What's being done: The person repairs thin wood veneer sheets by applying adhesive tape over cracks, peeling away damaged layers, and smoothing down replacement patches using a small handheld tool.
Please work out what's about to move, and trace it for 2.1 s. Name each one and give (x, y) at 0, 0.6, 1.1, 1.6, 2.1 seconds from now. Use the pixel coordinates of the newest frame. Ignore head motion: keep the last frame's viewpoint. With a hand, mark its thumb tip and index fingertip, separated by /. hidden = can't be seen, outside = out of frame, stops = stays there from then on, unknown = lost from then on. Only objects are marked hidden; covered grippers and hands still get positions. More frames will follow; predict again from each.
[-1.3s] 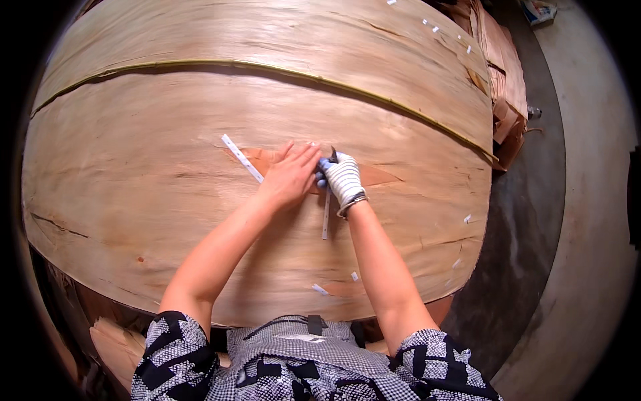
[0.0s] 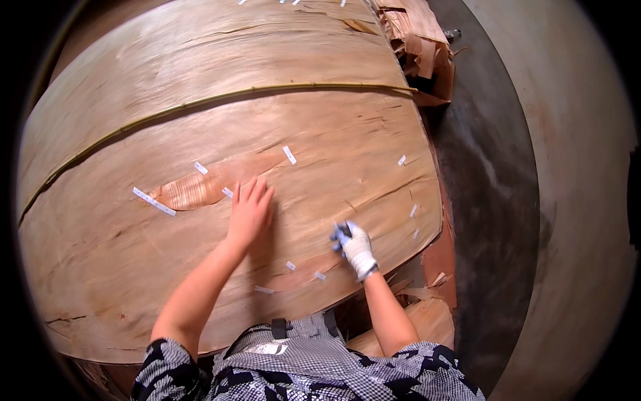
small dark handheld cutter: (342, 231) (365, 292) (365, 264) hidden hidden
left hand: (269, 213)/(275, 192) (315, 298)/(329, 281) (323, 302)/(332, 288) (307, 285)/(308, 268) (321, 304)/(321, 283)
right hand: (335, 229)/(334, 230) (366, 294)/(365, 289) (366, 265)/(365, 258) (377, 245)/(379, 240) (377, 265)/(379, 257)

